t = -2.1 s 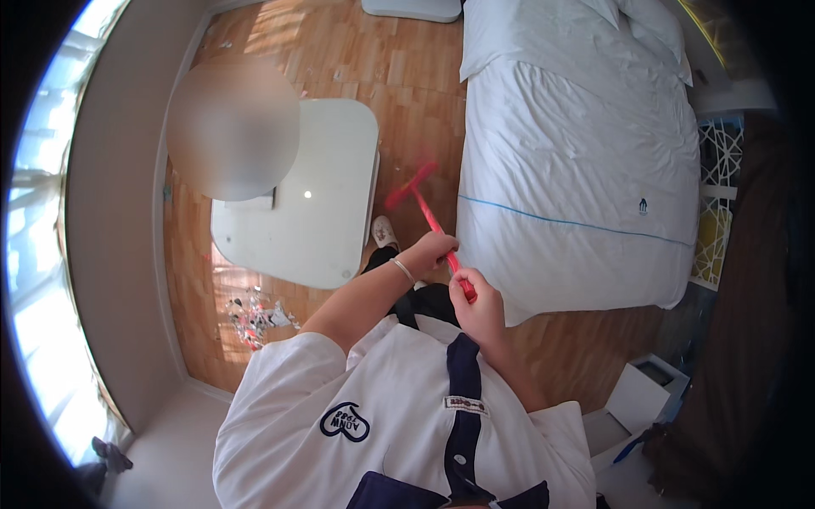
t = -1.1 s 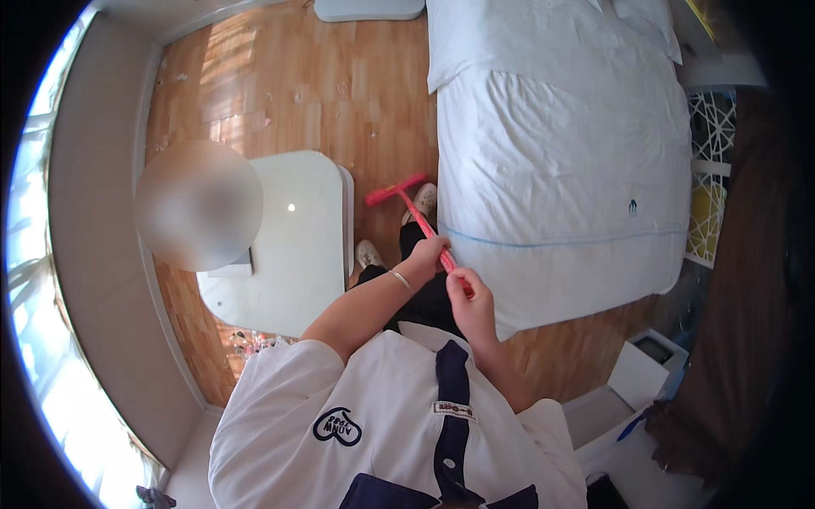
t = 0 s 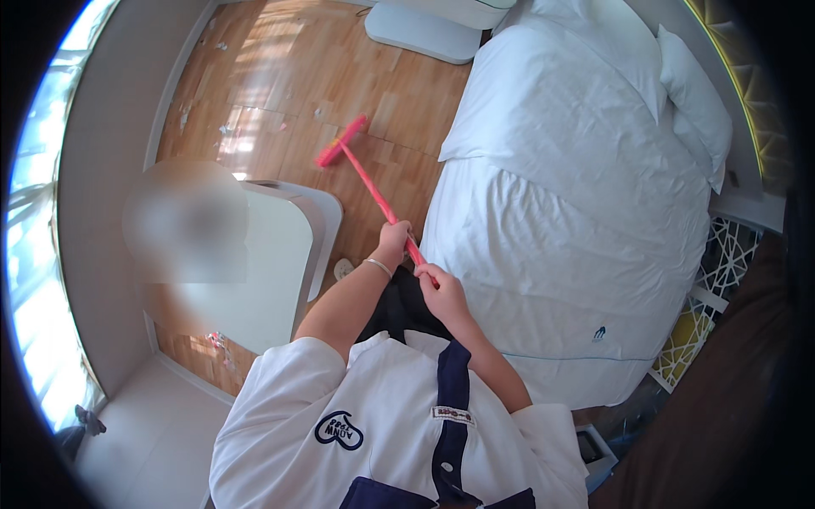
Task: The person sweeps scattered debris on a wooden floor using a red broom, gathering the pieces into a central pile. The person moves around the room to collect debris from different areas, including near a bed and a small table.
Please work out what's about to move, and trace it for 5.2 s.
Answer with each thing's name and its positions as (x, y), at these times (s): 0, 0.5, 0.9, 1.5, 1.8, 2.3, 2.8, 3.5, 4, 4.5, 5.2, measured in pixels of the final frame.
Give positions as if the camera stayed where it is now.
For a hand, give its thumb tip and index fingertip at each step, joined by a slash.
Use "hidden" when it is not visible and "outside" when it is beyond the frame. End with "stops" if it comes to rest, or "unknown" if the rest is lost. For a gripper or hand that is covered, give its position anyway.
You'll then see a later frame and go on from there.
red broom: (372, 187) (441, 181) (368, 107) (306, 36) outside outside outside outside outside outside outside
left hand: (411, 226)/(411, 229) (471, 207)/(471, 215) (401, 138)/(400, 146) (351, 59)/(352, 63) (410, 10)/(409, 14) (377, 2)/(377, 7) outside outside outside outside outside
right hand: (427, 274)/(424, 272) (476, 239)/(474, 230) (385, 141)/(384, 138) (339, 37)/(342, 34) outside outside outside outside outside outside outside

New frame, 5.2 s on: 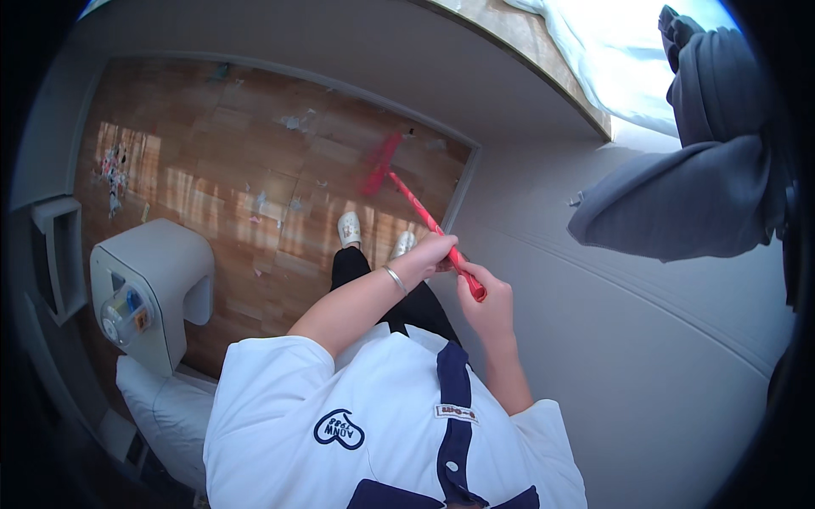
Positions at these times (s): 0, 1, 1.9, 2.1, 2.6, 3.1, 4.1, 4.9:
red broom: (419, 207) (462, 211) (421, 178) (388, 173) (384, 182) (286, 186) (392, 132) (304, 128)
left hand: (456, 242)/(456, 247) (491, 277)/(481, 262) (424, 200)/(431, 195) (391, 207)/(397, 202) (392, 249)/(402, 246) (304, 252)/(311, 260) (391, 151)/(382, 148) (329, 145)/(320, 142)
right hand: (462, 278)/(465, 264) (461, 225)/(459, 220) (429, 182)/(429, 184) (397, 179)/(395, 181) (395, 209)/(396, 206) (299, 215)/(305, 204) (391, 157)/(392, 158) (324, 142)/(325, 143)

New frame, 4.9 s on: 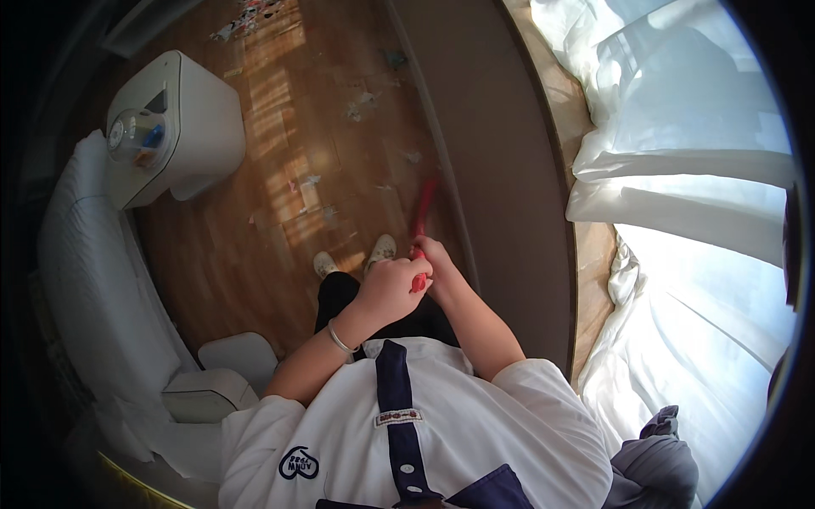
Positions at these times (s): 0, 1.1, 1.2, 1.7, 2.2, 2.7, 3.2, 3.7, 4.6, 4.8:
red broom: (419, 229) (193, 291) (195, 288) (197, 201) (186, 205) (243, 164) (288, 196) (301, 104) (228, 72) (203, 91)
left hand: (428, 283)/(426, 275) (219, 274)/(224, 272) (222, 268)/(227, 268) (239, 192)/(244, 197) (231, 197)/(229, 200) (294, 165)/(295, 173) (329, 182)/(328, 188) (346, 111)/(345, 118) (255, 101)/(253, 105) (243, 114)/(240, 117)
right hand: (413, 239)/(413, 241) (203, 294)/(200, 283) (206, 284)/(206, 275) (191, 226)/(189, 222) (204, 204)/(211, 201) (270, 177)/(270, 172) (320, 167)/(322, 166) (347, 107)/(342, 100) (205, 113)/(205, 111) (199, 112)/(201, 111)

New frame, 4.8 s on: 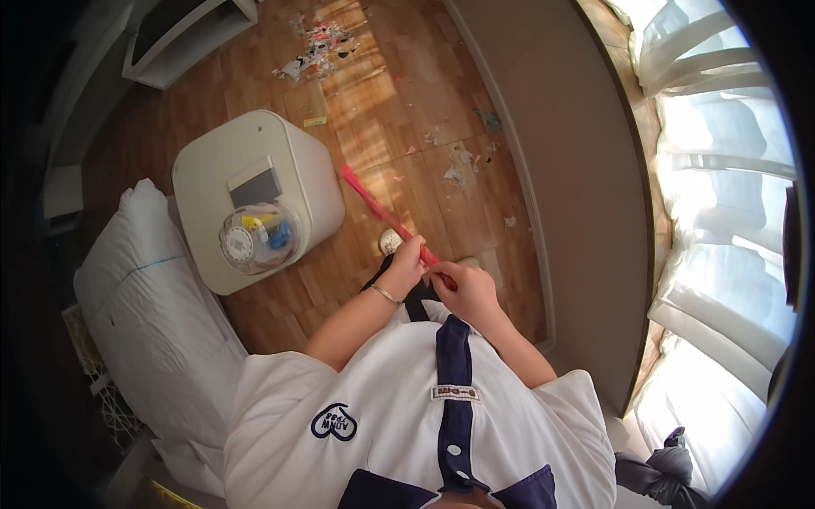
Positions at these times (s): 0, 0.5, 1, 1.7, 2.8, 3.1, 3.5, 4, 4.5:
red broom: (388, 219) (448, 200) (556, 261) (536, 186) (443, 96) (453, 77) (537, 133) (509, 86) outside
left hand: (426, 238)/(422, 240) (458, 234)/(455, 235) (540, 303)/(558, 281) (538, 210)/(533, 197) (438, 119)/(432, 109) (467, 116)/(469, 101) (539, 150)/(534, 139) (509, 77)/(500, 72) (488, 10)/(482, 6)
right hand: (440, 280)/(437, 275) (463, 261)/(459, 251) (532, 283)/(533, 279) (507, 187)/(507, 187) (422, 117)/(421, 118) (445, 106)/(446, 108) (520, 151)/(518, 152) (484, 94)/(480, 94) (464, 20)/(465, 23)

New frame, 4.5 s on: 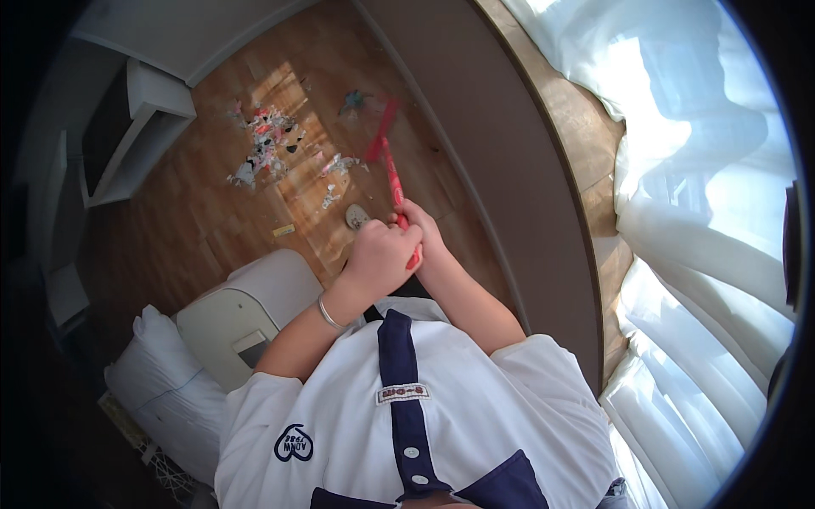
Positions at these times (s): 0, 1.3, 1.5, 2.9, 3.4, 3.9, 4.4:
red broom: (396, 188) (381, 181) (405, 176) (266, 173) (296, 157) (251, 143) (257, 231)
left hand: (418, 249)/(410, 247) (396, 231)/(389, 220) (409, 202)/(403, 196) (298, 156)/(310, 153) (320, 134)/(330, 133) (281, 114)/(290, 111) (273, 197)/(280, 198)
right hand: (399, 205)/(399, 210) (397, 208)/(396, 213) (411, 191)/(410, 196) (279, 124)/(289, 144) (314, 110)/(316, 113) (269, 84)/(274, 88) (246, 184)/(253, 186)

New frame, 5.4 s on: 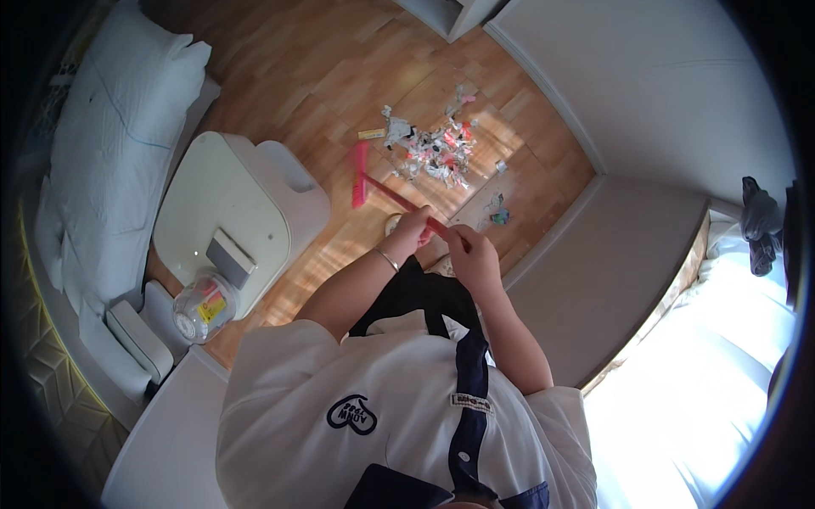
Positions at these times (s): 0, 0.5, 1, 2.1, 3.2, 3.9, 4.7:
red broom: (401, 201) (505, 210) (436, 176) (469, 125) (397, 54) (456, 73) (550, 90)
pile of paper scraps: (436, 149) (486, 154) (512, 143) stops
left hand: (430, 210)/(428, 222) (516, 236)/(513, 246) (447, 187)/(448, 197) (472, 140)/(475, 151) (436, 81)/(438, 89) (506, 111)/(502, 118) (566, 135)/(563, 136)
right hand: (452, 233)/(450, 232) (533, 282)/(531, 280) (476, 219)/(474, 215) (514, 166)/(513, 150) (457, 75)/(456, 64) (524, 101)/(522, 94) (588, 140)/(584, 135)

